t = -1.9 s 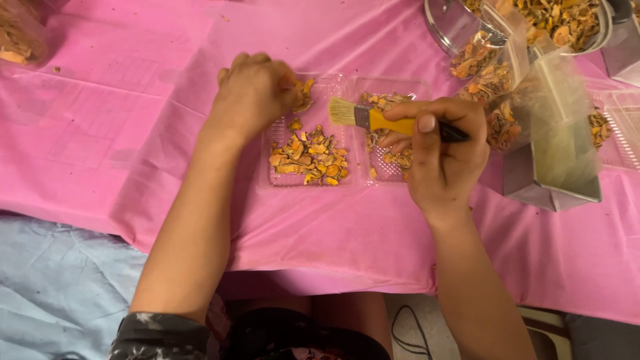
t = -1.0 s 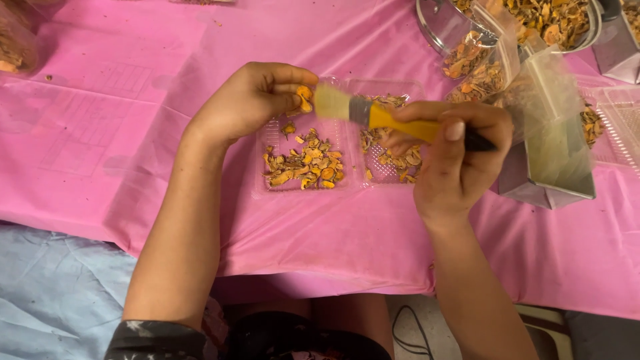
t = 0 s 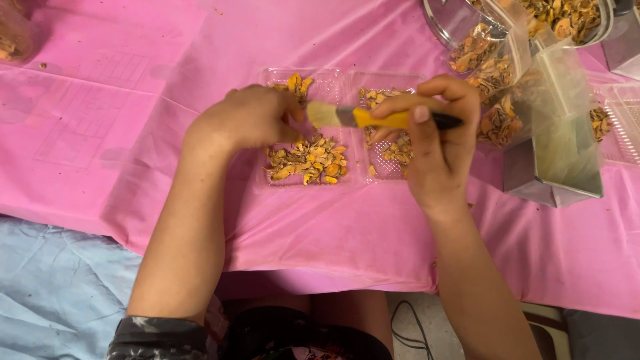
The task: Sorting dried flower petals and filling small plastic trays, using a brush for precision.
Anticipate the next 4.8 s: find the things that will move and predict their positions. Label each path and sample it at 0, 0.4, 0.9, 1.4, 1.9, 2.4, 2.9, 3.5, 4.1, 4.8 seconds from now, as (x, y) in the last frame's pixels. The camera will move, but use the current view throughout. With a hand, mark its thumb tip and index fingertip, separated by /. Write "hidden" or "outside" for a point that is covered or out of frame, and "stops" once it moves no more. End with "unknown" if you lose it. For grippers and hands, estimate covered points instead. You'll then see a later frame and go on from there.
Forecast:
yellow-handled brush: (382, 118) (386, 112) (404, 112) (383, 115) (379, 117) (383, 117) (397, 110) (381, 116) (394, 113) (384, 136)
small orange dried petal: hidden hidden (317, 97) (293, 78) hidden hidden hidden hidden hidden hidden
tan dried petal: hidden hidden hidden hidden hidden hidden (317, 69) (318, 83) hidden hidden
left hand: (298, 137)/(293, 133) (297, 149)/(290, 150) (311, 98)/(320, 96) (281, 87)/(297, 77) (284, 171)/(290, 165) (287, 157)/(288, 162) (320, 69)/(323, 89) (318, 91)/(327, 84) (283, 87)/(297, 73) (313, 94)/(328, 93)
right hand: (416, 109)/(421, 96) (422, 107)/(425, 95) (454, 118)/(449, 109) (420, 111)/(423, 104) (419, 107)/(426, 106) (425, 106)/(431, 104) (443, 102)/(449, 97) (432, 112)/(435, 109) (438, 102)/(442, 103) (429, 116)/(428, 116)

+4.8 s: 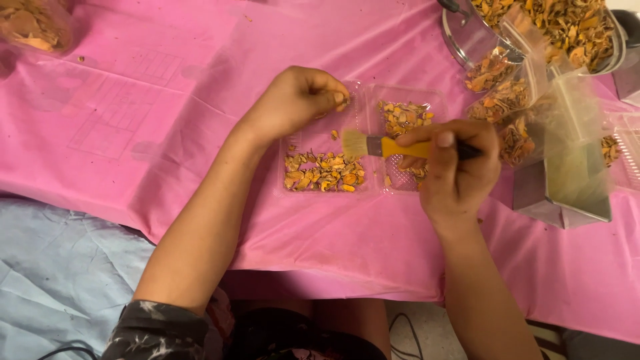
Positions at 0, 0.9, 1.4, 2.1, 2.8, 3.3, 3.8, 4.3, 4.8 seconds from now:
yellow-handled brush: (406, 148) (422, 132) (407, 147) (486, 112) (460, 114) (444, 127) (428, 147) (424, 138) (445, 127)
small dried petal: hidden hidden hidden hidden hidden hidden (347, 130) (347, 114) hidden
left hand: (334, 103)/(349, 104) (332, 143)/(333, 127) (333, 111)/(339, 105) (288, 103)/(274, 82) (360, 173)/(364, 162) (362, 172)/(358, 158) (343, 133)/(346, 137) (341, 120)/(344, 120) (344, 162)/(341, 154)
right hand: (452, 132)/(449, 132) (465, 130)/(451, 127) (447, 135)/(434, 136) (535, 110)/(509, 109) (494, 105)/(477, 109) (493, 125)/(476, 124) (475, 137)/(457, 135) (473, 135)/(453, 135) (501, 121)/(481, 123)

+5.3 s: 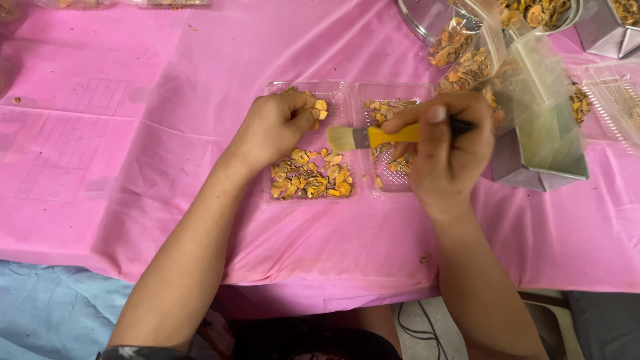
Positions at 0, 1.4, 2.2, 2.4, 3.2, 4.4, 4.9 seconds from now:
yellow-handled brush: (396, 134) (399, 112) (398, 111) (406, 108) (410, 109) (403, 112) (374, 128)
orange dried petal: (316, 113) (311, 123) (295, 87) hidden hidden hidden hidden
left hand: (312, 113)/(299, 129) (301, 126)/(314, 121) (284, 89)/(299, 79) (318, 115)/(317, 109) (318, 152)/(309, 156) (291, 176)/(278, 173) (295, 124)/(284, 126)
right hand: (437, 105)/(430, 112) (454, 99)/(446, 99) (450, 94)/(440, 96) (460, 91)/(451, 96) (463, 93)/(454, 95) (451, 94)/(442, 95) (428, 118)/(416, 116)

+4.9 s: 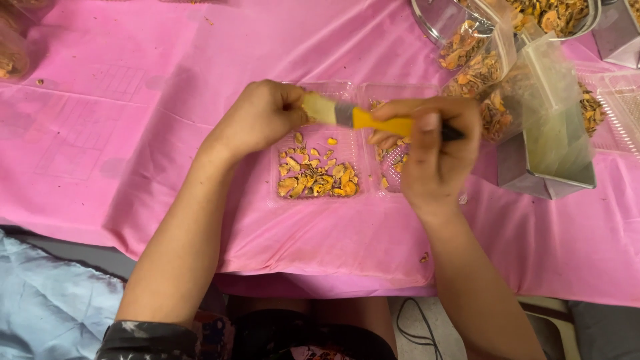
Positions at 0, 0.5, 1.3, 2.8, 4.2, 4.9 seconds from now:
yellow-handled brush: (380, 121) (388, 118) (399, 113) (399, 113) (396, 108) (407, 99)
left hand: (305, 118)/(293, 120) (306, 97)/(310, 97) (309, 118)/(297, 97) (296, 96)/(304, 99) (311, 89)/(315, 86) (320, 143)/(304, 145)
right hand: (432, 113)/(421, 112) (431, 120)/(423, 115) (444, 106)/(431, 103) (445, 103)/(433, 103) (444, 105)/(434, 101) (457, 90)/(454, 93)

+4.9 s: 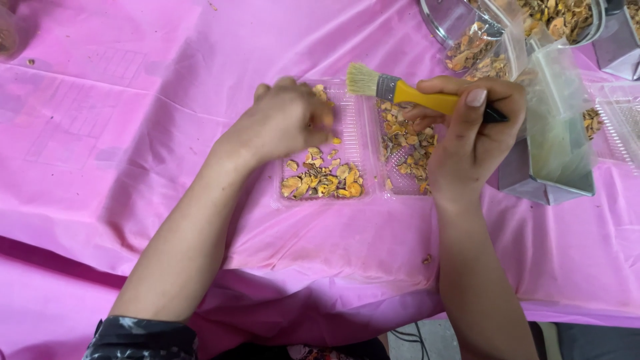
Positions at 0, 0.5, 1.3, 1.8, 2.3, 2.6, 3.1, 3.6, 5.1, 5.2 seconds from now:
yellow-handled brush: (422, 98) (401, 112) (403, 110) (414, 104) (414, 104) (401, 112) (407, 111) (413, 109) (387, 118) (397, 116)
small pale dried petal: hidden (321, 96) (309, 73) hidden hidden hidden hidden hidden hidden hidden
small yellow dried petal: hidden hidden hidden hidden (330, 142) (319, 102) (323, 100) hidden hidden hidden
left hand: (324, 138)/(308, 140) (315, 106)/(325, 104) (307, 75)/(312, 74) (331, 151)/(309, 142) (332, 140)/(339, 138) (324, 96)/(331, 93) (323, 89)/(327, 86) (308, 83)/(319, 64) (315, 83)/(323, 82) (314, 71)/(318, 73)
right hand: (477, 92)/(470, 94) (461, 103)/(456, 106) (452, 101)/(446, 102) (469, 95)/(463, 100) (469, 91)/(465, 96) (461, 104)/(453, 106) (461, 110)/(445, 109) (461, 99)/(453, 97) (429, 112)/(416, 108) (433, 107)/(422, 102)

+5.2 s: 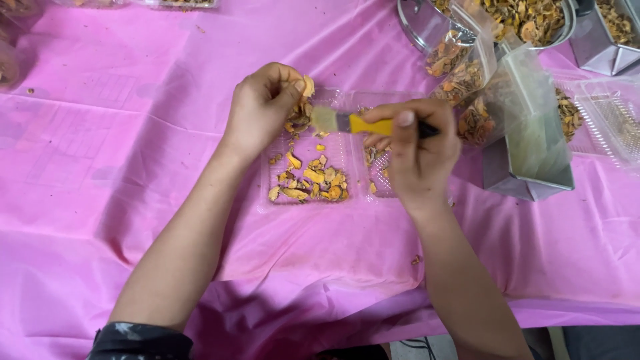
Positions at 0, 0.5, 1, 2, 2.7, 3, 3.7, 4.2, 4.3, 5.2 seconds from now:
yellow-handled brush: (374, 124) (398, 111) (393, 115) (398, 116) (367, 127) (401, 113) (404, 112) (396, 118) (375, 131) (400, 120)
bright yellow dried petal: hidden hidden hidden (323, 165) (312, 85) hidden hidden hidden hidden hidden
long yellow dried petal: hidden hidden hidden hidden hidden hidden (321, 124) (316, 107) (311, 103) hidden
left hand: (301, 86)/(305, 87) (306, 135)/(302, 124) (307, 116)/(310, 120) (308, 174)/(301, 174) (303, 95)/(313, 92) (320, 124)/(318, 102) (316, 127)/(317, 125) (310, 106)/(318, 106) (309, 105)/(319, 104) (323, 176)/(315, 164)
right hand: (404, 114)/(397, 110) (441, 103)/(438, 105) (440, 117)/(429, 115) (436, 106)/(427, 105) (410, 120)/(404, 115) (448, 103)/(443, 105) (458, 115)/(451, 111) (441, 120)/(421, 119) (421, 119)/(393, 119) (437, 106)/(430, 105)

